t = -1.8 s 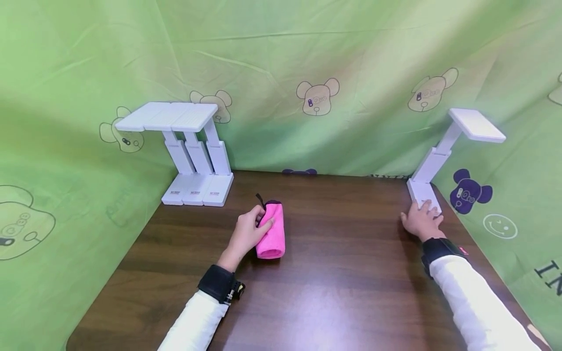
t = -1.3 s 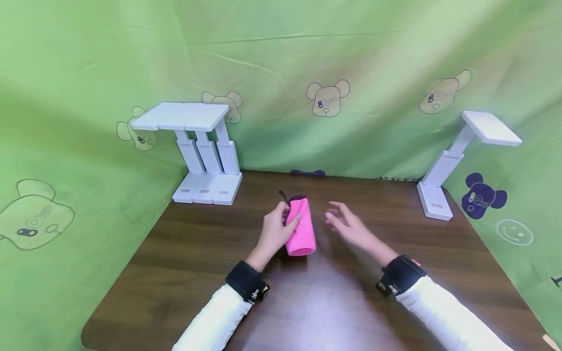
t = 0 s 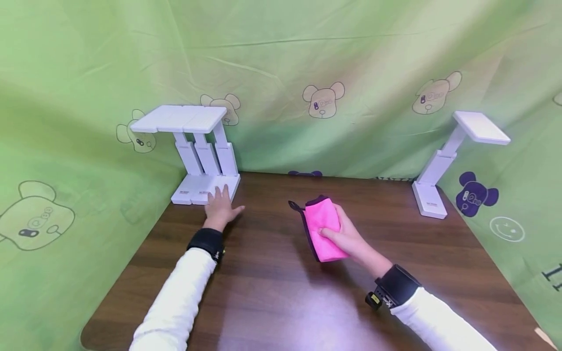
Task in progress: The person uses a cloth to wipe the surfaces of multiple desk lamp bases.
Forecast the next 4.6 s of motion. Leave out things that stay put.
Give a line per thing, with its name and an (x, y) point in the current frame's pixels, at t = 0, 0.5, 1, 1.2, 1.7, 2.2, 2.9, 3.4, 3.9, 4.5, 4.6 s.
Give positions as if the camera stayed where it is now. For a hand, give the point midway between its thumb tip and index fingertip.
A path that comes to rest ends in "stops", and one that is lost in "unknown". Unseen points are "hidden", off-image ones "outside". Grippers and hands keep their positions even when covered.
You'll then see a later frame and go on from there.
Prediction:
pink cloth with black trim: (324, 230) (325, 230) (332, 228) (335, 228) (340, 227) (315, 212) (308, 229) (329, 243) (306, 227) (321, 247) (329, 244)
white folding desk lamp: (224, 154) (227, 158) (255, 171) (274, 178) (302, 187) (311, 191) stops
left hand: (234, 199) (233, 203) (263, 223) (284, 232) (313, 245) (309, 251) (304, 263) (301, 265) stops
right hand: (325, 219) (325, 221) (334, 216) (338, 217) (342, 216) (323, 216) (305, 232) (317, 242) (306, 228) (320, 246) (328, 243)

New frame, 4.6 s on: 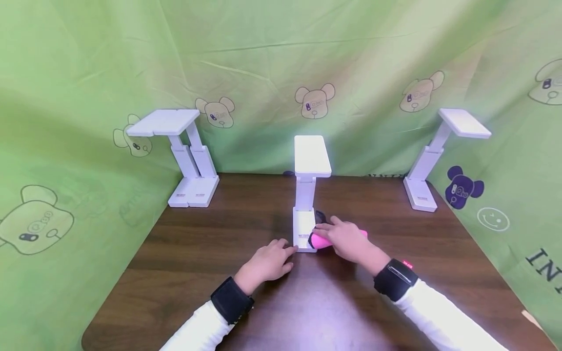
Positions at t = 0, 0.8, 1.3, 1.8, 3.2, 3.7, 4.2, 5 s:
pink cloth with black trim: (324, 240) (305, 237) (325, 242) (304, 219) (322, 249) (302, 240) (317, 246) (336, 232)
left hand: (296, 261) (297, 263) (296, 262) (296, 262) (295, 260) (295, 261) (296, 260) (304, 248)
right hand: (323, 239) (303, 236) (325, 240) (306, 219) (324, 248) (304, 241) (318, 247) (335, 220)

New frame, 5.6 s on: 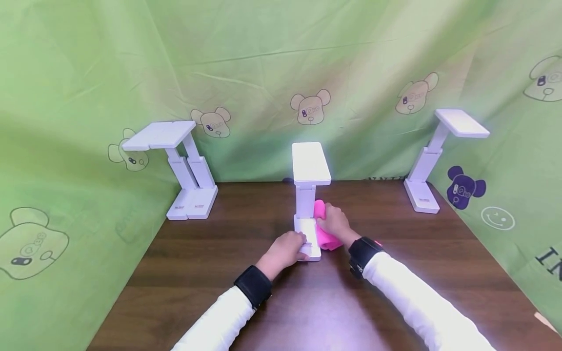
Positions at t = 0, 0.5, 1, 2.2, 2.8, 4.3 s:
pink cloth with black trim: (325, 228) (329, 246) (347, 266) (336, 253) (340, 242) (336, 269)
right hand: (323, 219) (322, 236) (333, 251) (324, 242) (335, 229) (326, 273)

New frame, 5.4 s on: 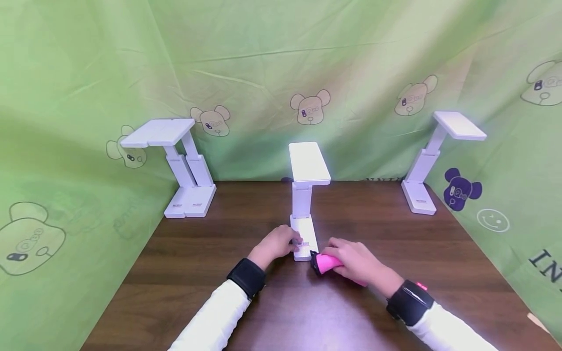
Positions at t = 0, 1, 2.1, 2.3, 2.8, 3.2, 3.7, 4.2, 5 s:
pink cloth with black trim: (330, 264) (303, 266) (295, 267) (301, 266) (333, 258) (326, 239) (295, 235) (272, 230) (283, 248)
left hand: (300, 251) (300, 249) (300, 249) (301, 250) (300, 250) (302, 223) (294, 219) (263, 218) (286, 233)
right hand: (328, 267) (305, 270) (295, 272) (303, 271) (335, 261) (324, 228) (299, 221) (305, 241) (304, 250)

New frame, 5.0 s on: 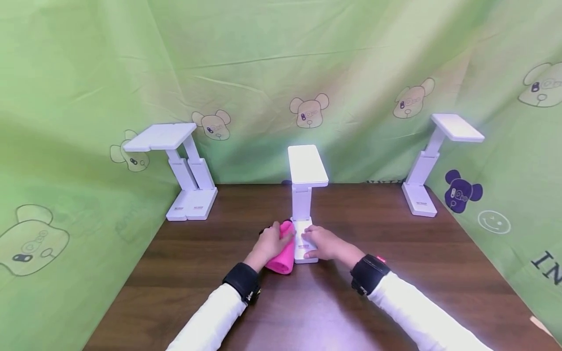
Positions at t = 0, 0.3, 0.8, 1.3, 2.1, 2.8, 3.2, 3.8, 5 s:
pink cloth with black trim: (283, 250) (282, 264) (279, 235) (284, 244) (277, 249) (282, 244) (281, 267) (278, 233) (279, 273)
left hand: (285, 234) (287, 247) (279, 223) (286, 231) (279, 235) (284, 231) (287, 251) (278, 220) (288, 257)

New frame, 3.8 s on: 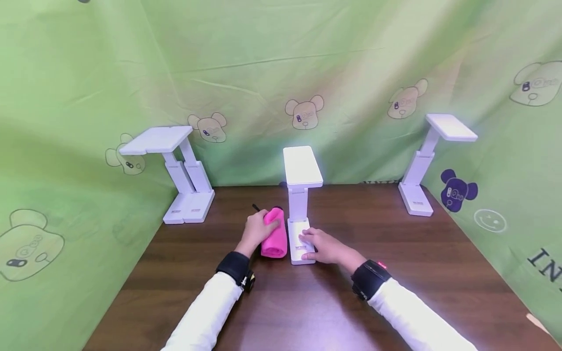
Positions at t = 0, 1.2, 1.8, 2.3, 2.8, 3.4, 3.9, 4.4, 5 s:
pink cloth with black trim: (275, 234) (276, 275) (275, 238) (279, 239) (279, 267) (275, 235) (278, 241) (274, 263) (263, 239)
left hand: (274, 221) (285, 259) (276, 224) (282, 225) (287, 251) (273, 223) (280, 225) (283, 245) (262, 223)
right hand: (302, 251) (302, 250) (302, 250) (302, 251) (302, 250) (302, 250) (301, 251) (301, 251) (290, 260)

